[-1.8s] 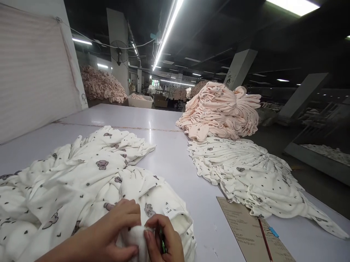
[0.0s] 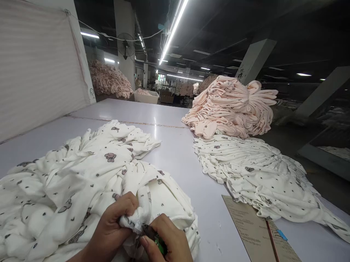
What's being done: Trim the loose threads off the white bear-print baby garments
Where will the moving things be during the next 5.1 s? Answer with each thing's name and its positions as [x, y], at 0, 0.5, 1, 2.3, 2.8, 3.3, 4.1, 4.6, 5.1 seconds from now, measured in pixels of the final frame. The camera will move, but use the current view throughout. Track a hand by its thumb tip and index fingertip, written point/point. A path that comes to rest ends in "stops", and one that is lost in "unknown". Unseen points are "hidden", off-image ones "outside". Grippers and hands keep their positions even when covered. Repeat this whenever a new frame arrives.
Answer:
green and black thread snips: [155, 239] [165, 235] [160, 232] [145, 234] [199, 211] [183, 216] [140, 231] [156, 214] [159, 227]
white bear-print baby garment: [137, 204] [138, 205] [136, 205] [131, 212] hidden hidden hidden hidden hidden
white bear-print baby garment: hidden hidden hidden hidden [144, 212] [150, 203] [138, 201] [138, 201] [133, 202]
left hand: [133, 222]/[122, 227] [122, 216]/[129, 218] [128, 229]/[134, 210] [107, 241]/[120, 241] unknown
right hand: [142, 241]/[145, 243] [151, 234]/[151, 224] [157, 226]/[151, 225] [133, 235]/[133, 231] [190, 205]/[189, 199] [132, 231]/[129, 224] [132, 232]/[134, 231] [147, 215]/[146, 208] [158, 222]/[151, 218]

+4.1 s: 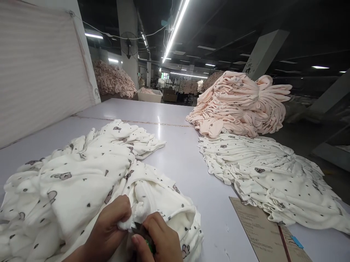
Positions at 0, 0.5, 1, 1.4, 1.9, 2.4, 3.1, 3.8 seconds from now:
green and black thread snips: [144, 237] [161, 219] [165, 232] [154, 246] [189, 215] [167, 246] [154, 245] [149, 246]
white bear-print baby garment: [142, 204] [142, 205] [137, 205] [134, 202] hidden hidden hidden hidden
white bear-print baby garment: hidden hidden hidden hidden [142, 212] [141, 209] [141, 205] [141, 206]
left hand: [123, 214]/[116, 227] [112, 207]/[124, 206] [120, 220]/[127, 196] [122, 219]/[123, 231] unknown
right hand: [135, 239]/[138, 236] [151, 219]/[151, 212] [163, 227]/[155, 222] [151, 233]/[144, 229] [181, 212]/[179, 207] [157, 234]/[153, 226] [143, 247]/[142, 242] [138, 248]/[139, 245]

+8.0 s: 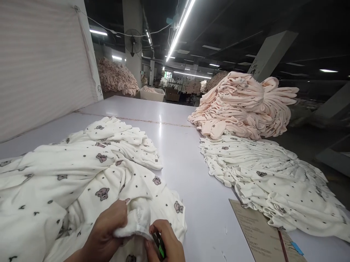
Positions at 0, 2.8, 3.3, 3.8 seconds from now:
green and black thread snips: hidden [178, 233] [173, 238] [165, 249]
white bear-print baby garment: hidden [144, 199] [161, 206] [133, 204]

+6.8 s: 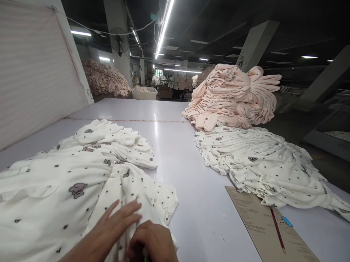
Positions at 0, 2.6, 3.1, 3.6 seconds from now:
green and black thread snips: hidden [173, 206] [158, 214] [145, 237]
white bear-print baby garment: hidden [123, 219] [118, 215] [117, 213]
right hand: [135, 245]/[136, 245] [169, 205]/[167, 198] [152, 217]/[151, 214] [135, 244]/[137, 232]

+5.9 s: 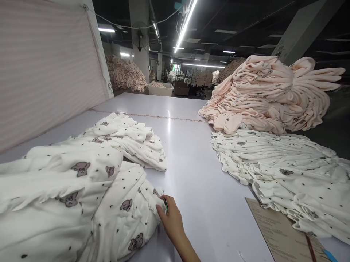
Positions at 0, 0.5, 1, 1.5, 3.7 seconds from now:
green and black thread snips: [165, 205] [180, 219] [149, 235] [152, 226] [134, 213]
white bear-print baby garment: [126, 215] [133, 216] [122, 208] [122, 213] hidden
right hand: [159, 205]/[159, 198] [167, 219]/[166, 217] [132, 237]/[133, 225] [143, 227]/[144, 232] [137, 222]/[135, 214]

